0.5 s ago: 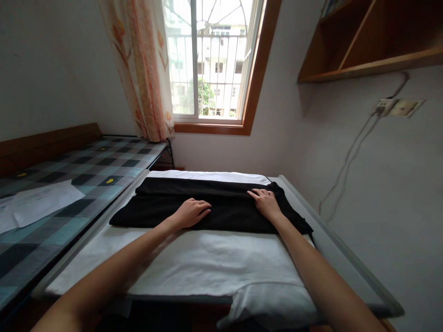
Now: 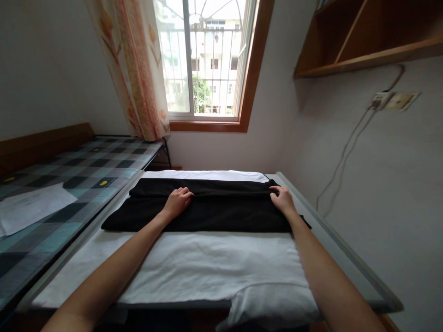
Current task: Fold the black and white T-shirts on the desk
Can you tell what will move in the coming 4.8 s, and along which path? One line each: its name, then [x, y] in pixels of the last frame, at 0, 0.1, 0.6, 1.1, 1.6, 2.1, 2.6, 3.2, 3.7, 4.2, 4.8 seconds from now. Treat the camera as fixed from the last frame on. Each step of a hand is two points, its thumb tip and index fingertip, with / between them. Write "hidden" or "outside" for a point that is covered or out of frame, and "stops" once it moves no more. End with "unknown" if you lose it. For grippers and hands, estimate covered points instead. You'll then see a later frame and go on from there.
left hand: [190, 198]/[192, 197] [190, 198]/[193, 197] [190, 197]/[193, 197] [190, 198]/[193, 197] [189, 195]/[192, 193] [176, 198]/[180, 196] [152, 197]/[157, 196] [135, 200]/[141, 199] [129, 205]/[125, 198] unknown

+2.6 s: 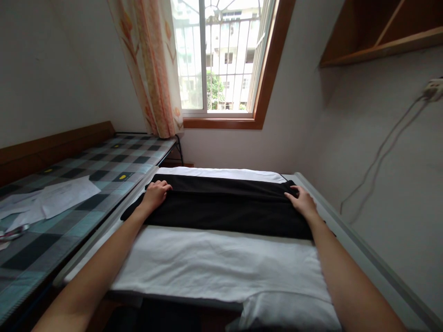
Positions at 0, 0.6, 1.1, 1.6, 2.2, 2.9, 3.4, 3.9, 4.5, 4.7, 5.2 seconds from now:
left hand: [166, 193]/[171, 192] [151, 194]/[156, 194] [145, 199]/[141, 193] unknown
right hand: [284, 193]/[290, 188] [287, 192]/[290, 189] [285, 193]/[292, 199] [291, 203]/[294, 205] [294, 203]/[297, 208] [310, 217]/[318, 224] [319, 219]/[323, 224] [320, 221]/[322, 219] [247, 199]/[244, 189] [248, 199]/[247, 190] [248, 199]/[248, 191]

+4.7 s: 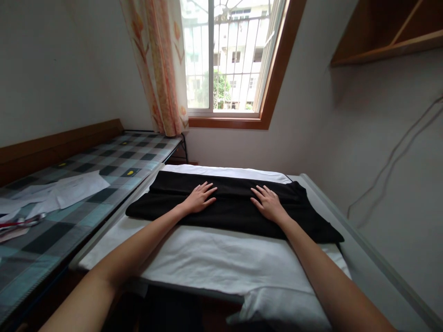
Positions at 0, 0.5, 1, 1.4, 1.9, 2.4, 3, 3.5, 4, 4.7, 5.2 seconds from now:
black T-shirt: [230, 202] [230, 202] [229, 202] [227, 201] [225, 203] [223, 203] [220, 204] [219, 203] [220, 203] [223, 202] [224, 203]
left hand: [215, 199]/[217, 190] [160, 193]/[153, 198] [160, 191]/[153, 194] [158, 194]/[163, 192] [153, 192]/[156, 193] [205, 194]/[208, 190] [235, 197]/[236, 198] [235, 199]/[236, 200] [234, 200]/[235, 200] [239, 202]/[245, 197] [239, 201]/[243, 199]
right hand: [252, 198]/[251, 189] [253, 198]/[252, 190] [253, 199]/[252, 191] [256, 200]/[251, 196] [258, 200]/[256, 198] [297, 193]/[298, 196] [297, 201]/[298, 200] [290, 182]/[292, 178] [295, 187]/[292, 186] [263, 202]/[259, 196] [253, 206]/[252, 201]

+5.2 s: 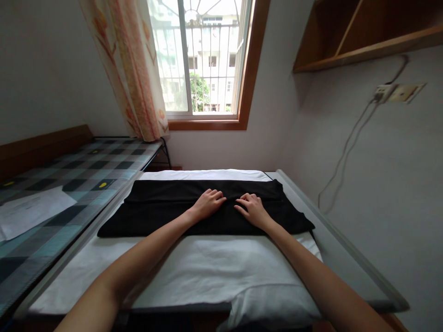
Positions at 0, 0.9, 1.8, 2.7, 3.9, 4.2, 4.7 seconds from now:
black T-shirt: [207, 207] [206, 208] [206, 208] [210, 208] [230, 208] stops
left hand: [223, 202]/[226, 200] [226, 209]/[226, 199] [152, 208]/[151, 196] [133, 200]/[123, 205] [192, 185]/[191, 179] [194, 209]/[192, 207] [197, 227]/[205, 218]
right hand: [236, 206]/[235, 202] [237, 207]/[238, 195] [262, 202]/[267, 192] [263, 202]/[266, 193] [264, 203]/[265, 193] [252, 199]/[249, 193] [199, 182]/[202, 179]

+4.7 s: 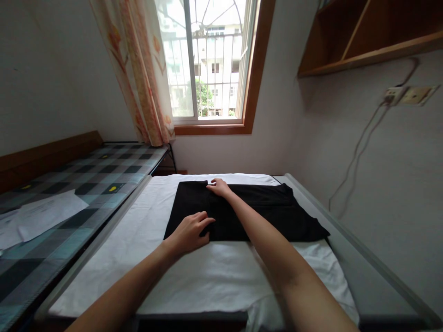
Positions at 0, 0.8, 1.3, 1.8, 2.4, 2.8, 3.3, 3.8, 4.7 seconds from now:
left hand: [208, 232]/[216, 223] [212, 232]/[218, 228] [215, 235]/[221, 231] [217, 235]/[221, 232] [200, 212]/[199, 199] [203, 223]/[201, 204] [212, 229]/[213, 210] [275, 235]/[280, 227] [326, 240]/[331, 239]
right hand: [207, 187]/[210, 184] [214, 182]/[215, 182] [218, 184]/[217, 184] [219, 185]/[218, 184] [203, 188]/[202, 182] unknown

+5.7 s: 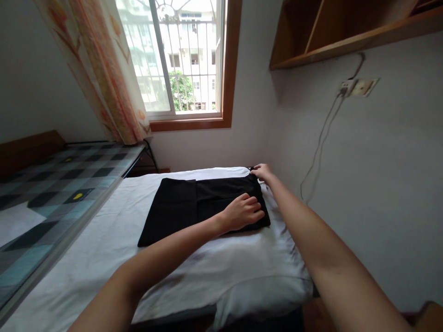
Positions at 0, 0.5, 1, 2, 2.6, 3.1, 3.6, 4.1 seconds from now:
black T-shirt: [208, 206] [195, 207] [194, 206] [195, 206] [193, 208] [193, 208] stops
left hand: [259, 215]/[257, 215] [221, 229]/[217, 230] [213, 233]/[210, 233] [212, 235]/[209, 234] [210, 229]/[212, 225] [205, 231]/[209, 228] [210, 237]/[207, 232] [200, 181]/[201, 180]
right hand: [249, 173]/[251, 169] [210, 179]/[209, 174] [202, 182]/[201, 176] [209, 179]/[208, 177] [244, 223]/[236, 206] [246, 225]/[238, 211] [242, 227]/[234, 216] [214, 227]/[209, 225]

